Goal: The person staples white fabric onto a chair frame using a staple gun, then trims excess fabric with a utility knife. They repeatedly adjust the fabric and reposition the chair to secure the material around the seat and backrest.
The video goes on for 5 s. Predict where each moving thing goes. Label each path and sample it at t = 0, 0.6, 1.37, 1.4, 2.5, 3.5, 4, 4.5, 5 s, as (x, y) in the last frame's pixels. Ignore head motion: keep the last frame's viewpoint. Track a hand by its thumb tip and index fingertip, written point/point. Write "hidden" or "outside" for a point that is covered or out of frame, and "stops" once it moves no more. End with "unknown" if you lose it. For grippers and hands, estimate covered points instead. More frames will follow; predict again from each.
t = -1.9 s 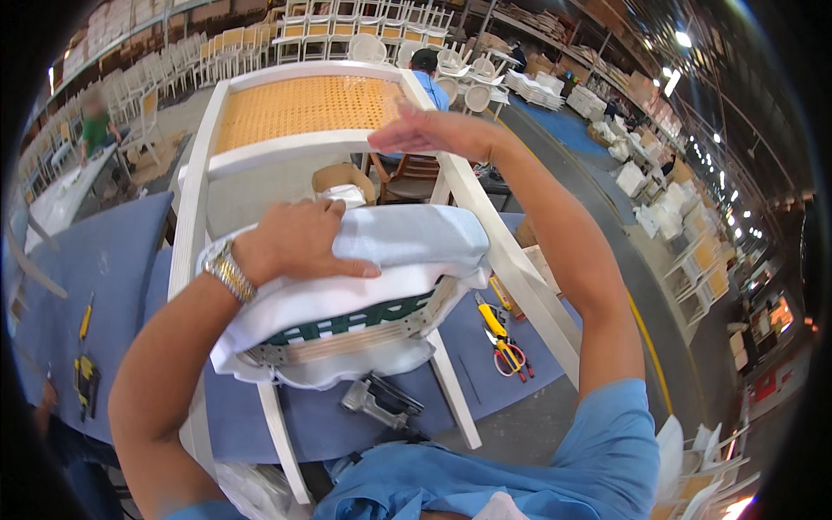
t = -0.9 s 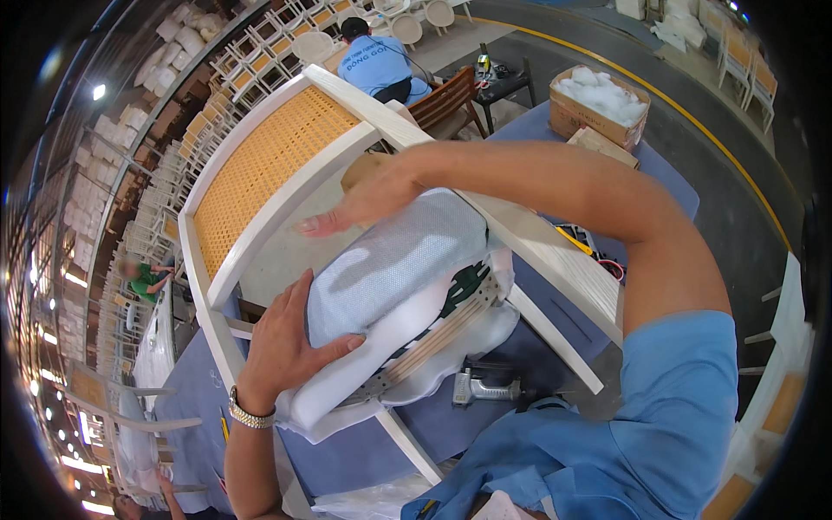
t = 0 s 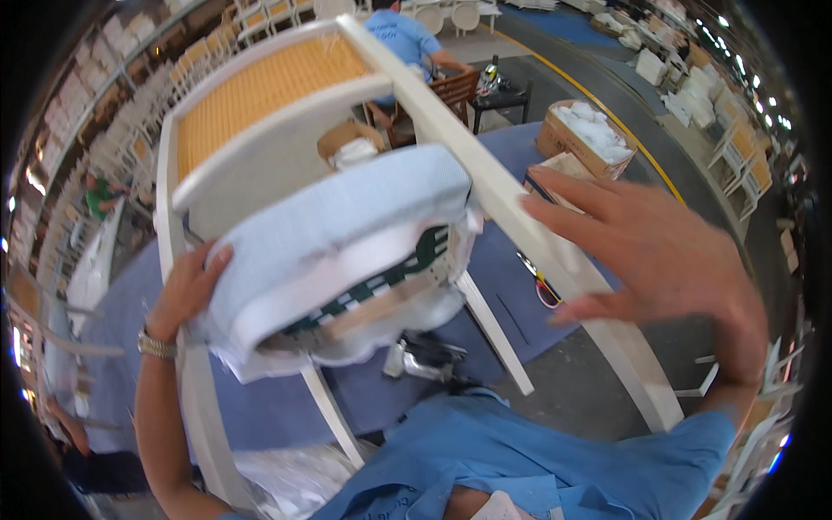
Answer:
white wooden chair with cane back and padded seat: (338, 234) (334, 238) (350, 227) (346, 230) (332, 241) (318, 248) (341, 230) stops
yellow-handled screwdriver: (542, 283) (542, 283) hidden hidden (466, 154) (519, 315) (378, 298) (384, 300) (391, 300)
left hand: (227, 251)/(224, 248) (201, 250)/(204, 255) (275, 231)/(261, 232) (276, 231)/(263, 233) (286, 226)/(269, 230) (322, 260)/(289, 189) (308, 264)/(282, 190) stops
right hand: (566, 316)/(543, 195) (630, 284)/(601, 227) (577, 271)/(584, 257) (596, 257)/(600, 245) (494, 165)/(474, 139) (525, 322)/(521, 306) (394, 322)/(391, 294) (394, 326)/(395, 300) (400, 324)/(402, 299)

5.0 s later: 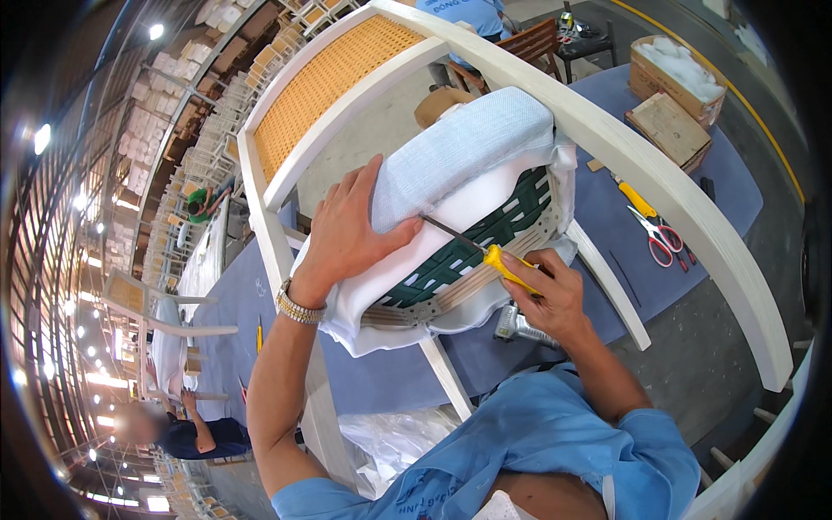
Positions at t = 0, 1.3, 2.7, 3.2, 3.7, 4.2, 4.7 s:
white wooden chair with cane back and padded seat: (442, 188) (443, 184) (468, 179) (456, 177) (422, 195) (435, 191) (436, 197)
yellow-handled screwdriver: (493, 255) (473, 245) (647, 322) (643, 289) (635, 250) stops
silver pneumatic staple gun: (520, 326) (520, 326) (520, 326) (520, 326) (520, 318) (522, 321) (568, 243)
left hand: (411, 226)/(374, 159) (414, 225)/(377, 156) (410, 252)/(369, 170) (436, 287)/(406, 207) (377, 175)/(366, 161) (378, 127)/(397, 151) (398, 142)/(391, 160)
right hand: (506, 281)/(505, 254) (479, 263)/(486, 252) (655, 312)/(649, 310) (613, 241)/(610, 239) (518, 336)/(512, 316) (529, 341)/(522, 314) (539, 271)/(552, 232)

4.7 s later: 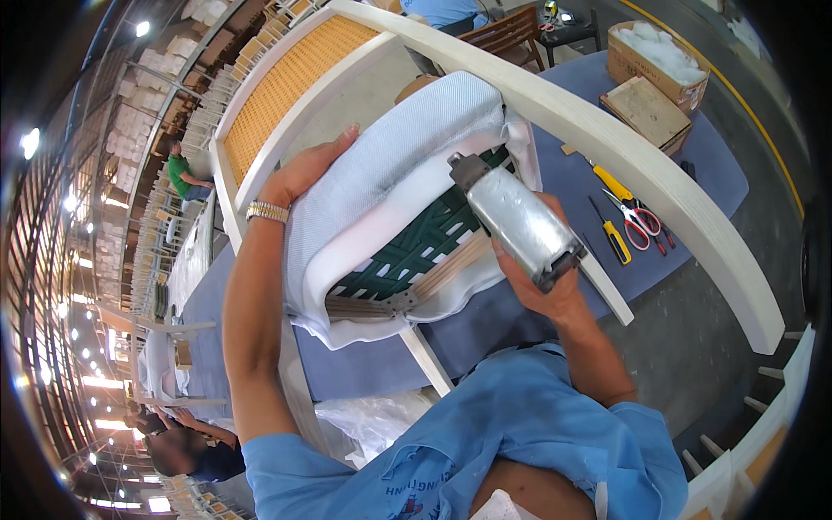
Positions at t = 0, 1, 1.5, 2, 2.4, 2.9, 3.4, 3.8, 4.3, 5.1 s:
white wooden chair with cane back and padded seat: (397, 182) (409, 172) (405, 174) (379, 186) (379, 196) (376, 192) (377, 190) (371, 187) (372, 207) (376, 204)
silver pneumatic staple gun: (516, 221) (435, 250) (422, 257) (460, 228) (472, 210) (442, 249) (414, 262) (426, 261) (459, 220) (411, 274)
left hand: (356, 131)/(354, 148) (373, 204)/(360, 129) (370, 202)/(359, 127) (352, 180)/(345, 117) (363, 180)/(355, 144) (368, 217)/(343, 144) (366, 217)/(341, 143) (370, 248)/(374, 173) (356, 209)/(332, 155) (347, 232)/(329, 159)
right hand: (492, 250)/(503, 211) (426, 291)/(430, 222) (418, 296)/(416, 225) (442, 269)/(444, 222) (451, 252)/(450, 217) (416, 292)/(419, 246) (395, 310)/(400, 239) (413, 302)/(412, 248) (431, 266)/(435, 235) (399, 316)/(390, 264)

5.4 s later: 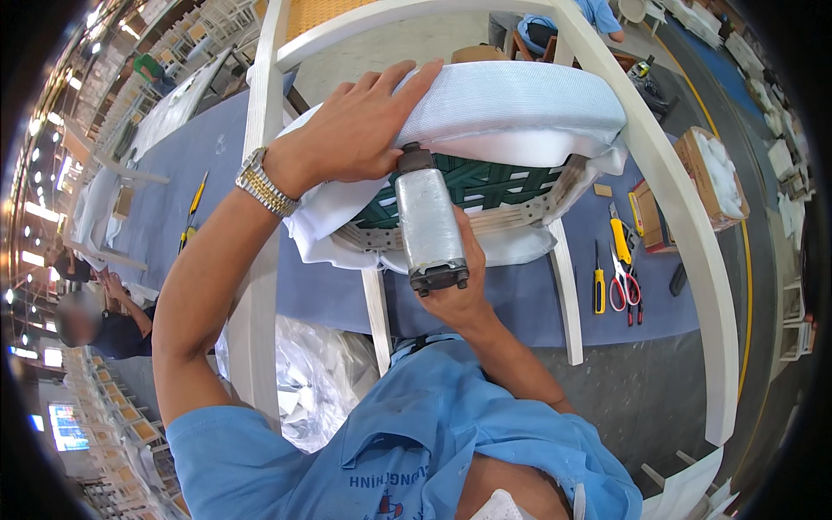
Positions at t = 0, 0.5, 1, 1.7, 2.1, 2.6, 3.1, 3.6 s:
white wooden chair with cane back and padded seat: (455, 130) (445, 136) (453, 135) (454, 138) (387, 159) (336, 191) (257, 259) (295, 210)
silver pneumatic staple gun: (429, 221) (499, 202) (435, 220) (420, 221) (478, 269) (473, 300) hidden hidden
left hand: (395, 143)/(437, 63) (417, 91)/(408, 66) (399, 155)/(415, 61) (391, 164)/(412, 61) (329, 274)/(294, 172) (272, 249)/(281, 213) (247, 268)/(309, 299) (327, 284)/(335, 275)
right hand: (397, 265)/(426, 197) (448, 247)/(477, 199) (396, 266)/(435, 195) (407, 259)/(426, 205) (467, 291)/(474, 273) (466, 313)/(474, 298) (468, 302)/(483, 291) (469, 318)/(483, 307)

